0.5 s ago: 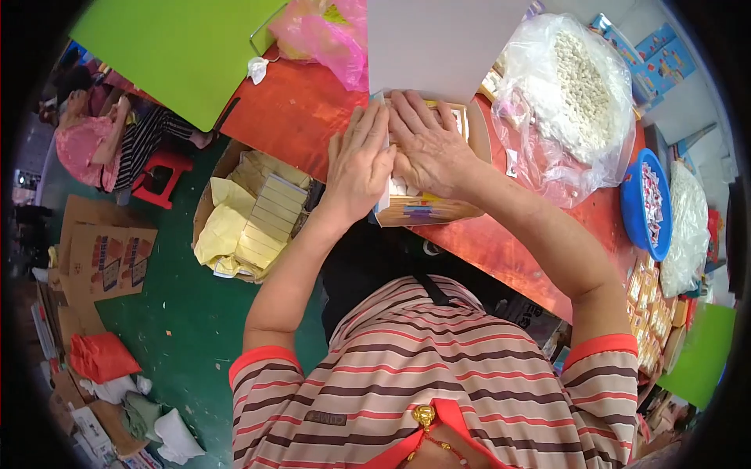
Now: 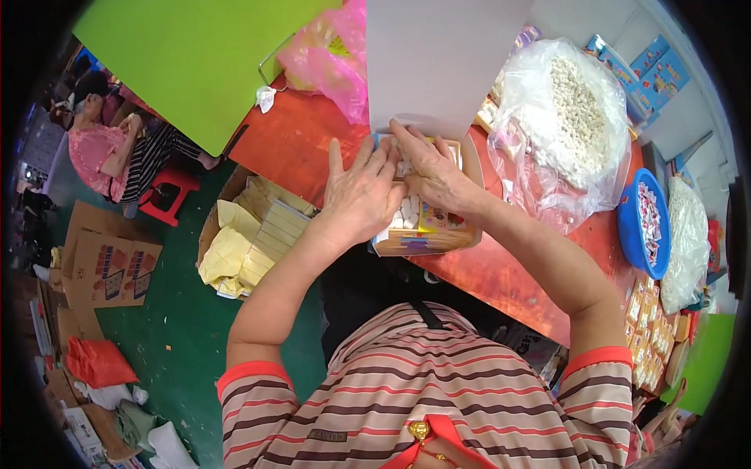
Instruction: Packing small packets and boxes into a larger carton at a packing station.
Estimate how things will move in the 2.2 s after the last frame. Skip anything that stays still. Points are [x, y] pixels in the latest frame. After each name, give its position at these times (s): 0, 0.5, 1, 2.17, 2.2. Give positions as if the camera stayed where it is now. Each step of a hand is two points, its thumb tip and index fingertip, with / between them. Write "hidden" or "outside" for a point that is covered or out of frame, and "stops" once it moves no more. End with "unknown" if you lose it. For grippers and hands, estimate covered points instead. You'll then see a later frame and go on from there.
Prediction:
left hand: [399, 187]/[390, 148] [403, 190]/[389, 149] [408, 199]/[411, 152] [431, 212]/[445, 176] [432, 214]/[445, 178]
right hand: [406, 176]/[396, 121] [472, 164]/[475, 138] [415, 190]/[425, 144] [455, 155]/[473, 121] [455, 156]/[472, 121]

